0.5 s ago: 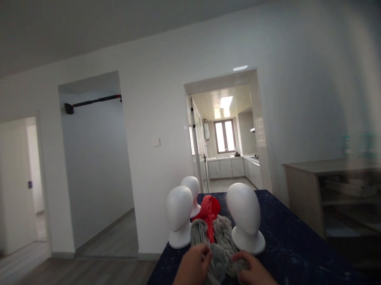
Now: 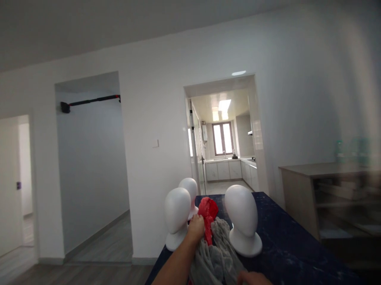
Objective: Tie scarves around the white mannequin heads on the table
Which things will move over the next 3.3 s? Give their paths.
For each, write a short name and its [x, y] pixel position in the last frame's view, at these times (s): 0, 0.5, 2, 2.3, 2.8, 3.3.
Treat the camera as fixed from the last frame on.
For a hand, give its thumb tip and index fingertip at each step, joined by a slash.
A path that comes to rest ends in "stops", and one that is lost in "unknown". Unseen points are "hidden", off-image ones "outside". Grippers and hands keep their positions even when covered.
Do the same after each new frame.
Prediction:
gray scarf: [214, 257] [214, 257] [219, 162] [209, 156] [210, 151] [217, 186]
left hand: [202, 224]/[203, 222] [205, 219]/[205, 219] [187, 147]/[187, 150] [179, 152]/[181, 148] [195, 128]/[201, 126] [196, 108]/[202, 106]

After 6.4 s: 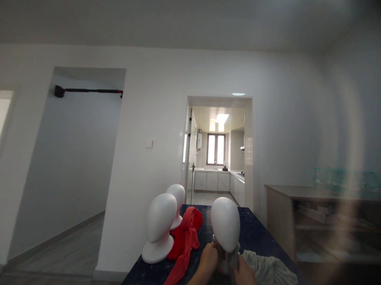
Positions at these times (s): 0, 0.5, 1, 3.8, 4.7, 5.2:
gray scarf: [250, 265] [249, 267] [250, 274] [220, 262] [213, 262] [203, 260]
left hand: [219, 251]/[226, 255] [217, 258]/[222, 258] [220, 259]/[226, 242] [210, 253]/[209, 246] [200, 251]/[198, 244] unknown
right hand: [233, 267]/[231, 257] [222, 259]/[220, 257] [215, 248]/[215, 250] [222, 258]/[218, 256] [226, 268]/[227, 262] [223, 269]/[225, 263]

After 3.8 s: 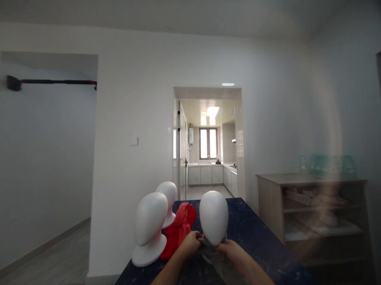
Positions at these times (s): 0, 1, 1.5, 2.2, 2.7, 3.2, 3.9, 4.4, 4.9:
gray scarf: [214, 256] [208, 256] [198, 256] [204, 257] [208, 258] [212, 258] [212, 258] [212, 258] [208, 259]
left hand: [204, 248]/[204, 241] [195, 247]/[192, 241] unknown
right hand: [216, 251]/[212, 250] [221, 260]/[222, 255] [218, 262]/[220, 255] [216, 252]/[222, 255] unknown

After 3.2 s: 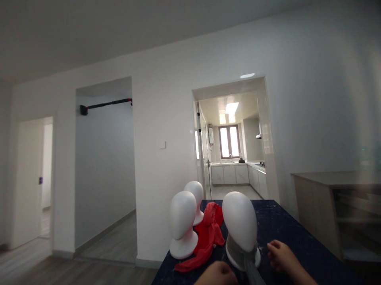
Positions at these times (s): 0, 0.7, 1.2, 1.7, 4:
gray scarf: [245, 260] [245, 260] [245, 260] [242, 261] [273, 202]
white mannequin head: [240, 227] [240, 227] [240, 227] [238, 223] [272, 184]
left hand: [238, 260]/[234, 265] [226, 247]/[224, 238] [228, 246]/[224, 234] [230, 246]/[229, 232] unknown
right hand: [265, 245]/[268, 251] [263, 247]/[264, 255] [261, 249]/[259, 242] [234, 246]/[242, 227] [271, 192]/[282, 189]

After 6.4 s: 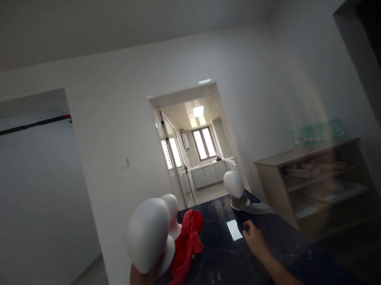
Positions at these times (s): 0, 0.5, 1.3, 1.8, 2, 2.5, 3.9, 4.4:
white mannequin head: [184, 231] [208, 221] [216, 225] stops
right hand: [247, 231]/[244, 227] [249, 232]/[245, 227] [247, 237]/[244, 236] stops

